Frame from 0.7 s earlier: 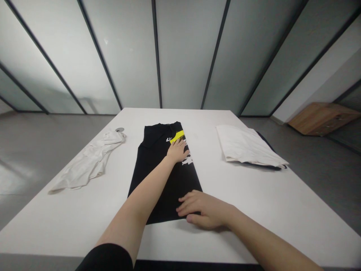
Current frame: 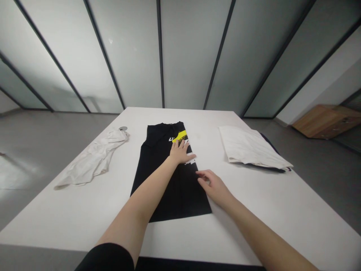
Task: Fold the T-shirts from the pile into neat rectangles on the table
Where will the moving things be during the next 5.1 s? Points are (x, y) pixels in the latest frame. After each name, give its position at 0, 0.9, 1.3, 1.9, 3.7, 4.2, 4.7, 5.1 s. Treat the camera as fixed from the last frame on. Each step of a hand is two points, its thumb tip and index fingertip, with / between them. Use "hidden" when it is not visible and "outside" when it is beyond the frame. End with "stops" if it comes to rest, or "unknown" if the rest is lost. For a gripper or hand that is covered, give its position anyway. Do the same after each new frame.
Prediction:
black T-shirt with yellow and white print: (169, 164) (169, 165) (172, 165) (188, 172) (185, 171) (177, 166) (179, 161) (181, 161)
left hand: (196, 155)/(188, 143) (196, 154)/(188, 142) (197, 153)/(188, 142) (193, 150)/(188, 142) (147, 141)/(147, 136) (136, 142)/(136, 138) (152, 139)/(154, 133) (160, 144)/(162, 144)
right hand: (198, 178)/(193, 175) (196, 186)/(193, 179) (208, 195)/(205, 193) (234, 178)/(235, 179) (188, 231)/(185, 238) (202, 223)/(190, 223) (214, 193)/(213, 195) (208, 184)/(205, 180)

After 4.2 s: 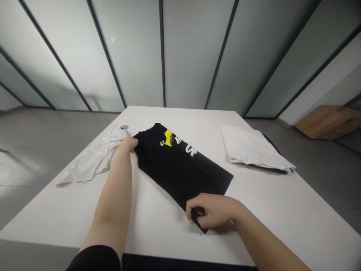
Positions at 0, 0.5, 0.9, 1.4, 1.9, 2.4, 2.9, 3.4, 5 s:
black T-shirt with yellow and white print: (178, 166) (180, 161) (182, 161) (182, 160) (183, 159) (182, 159) (183, 160) (189, 168) (189, 167)
left hand: (137, 141)/(137, 137) (153, 138)/(155, 132) (161, 143)/(163, 143) (161, 141)/(160, 139) (177, 150)/(170, 144) (163, 141)/(153, 135) (167, 143)/(157, 137) (146, 141)/(143, 137) (162, 143)/(153, 140)
right hand: (203, 224)/(191, 223) (215, 194)/(214, 196) (210, 185)/(206, 180) (217, 177)/(211, 174) (184, 187)/(182, 172) (190, 183)/(189, 182) (201, 192)/(188, 185) (219, 206)/(207, 203) (184, 187)/(177, 180)

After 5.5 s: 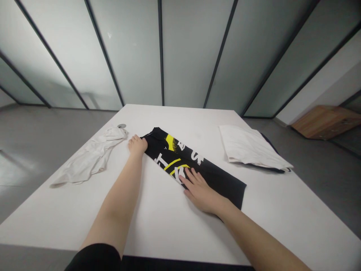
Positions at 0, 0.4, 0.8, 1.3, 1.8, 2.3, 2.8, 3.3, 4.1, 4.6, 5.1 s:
black T-shirt with yellow and white print: (188, 166) (187, 167) (188, 166) (188, 166) (187, 166) (187, 165) (187, 166) (185, 165) (182, 161) (179, 162) (172, 171)
left hand: (143, 139)/(136, 137) (137, 137)/(136, 138) (134, 136)/(132, 135) (147, 144)/(147, 142) (153, 144)/(154, 142) (161, 140)/(155, 133) (184, 152)/(177, 144) (183, 147)/(179, 140) (176, 142)/(167, 134) (169, 172)/(172, 164) (160, 171)/(155, 172)
right hand: (185, 190)/(179, 177) (184, 191)/(179, 176) (184, 192)/(179, 177) (197, 170)/(191, 165) (213, 165)/(214, 160) (212, 169)/(214, 173) (210, 170)/(213, 171) (201, 177)/(197, 173) (195, 177)/(200, 163) (193, 198)/(187, 193) (190, 185)/(189, 185)

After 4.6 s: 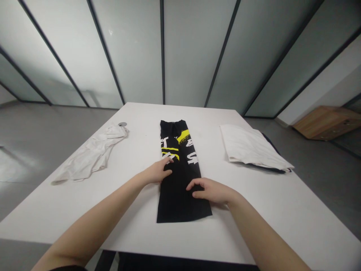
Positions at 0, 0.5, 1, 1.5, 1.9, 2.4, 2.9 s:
black T-shirt with yellow and white print: (180, 161) (172, 169) (173, 170) (179, 187) (179, 190) stops
left hand: (170, 171)/(172, 162) (160, 169)/(155, 170) (168, 188)/(162, 180) (176, 234)/(165, 217) (177, 154)/(173, 158) (172, 141)/(170, 143) (163, 139)/(163, 144)
right hand: (193, 197)/(187, 192) (190, 184)/(189, 184) (191, 198)/(183, 183) (205, 228)/(197, 221) (187, 164)/(183, 164) (181, 148)/(179, 150) (189, 144)/(190, 146)

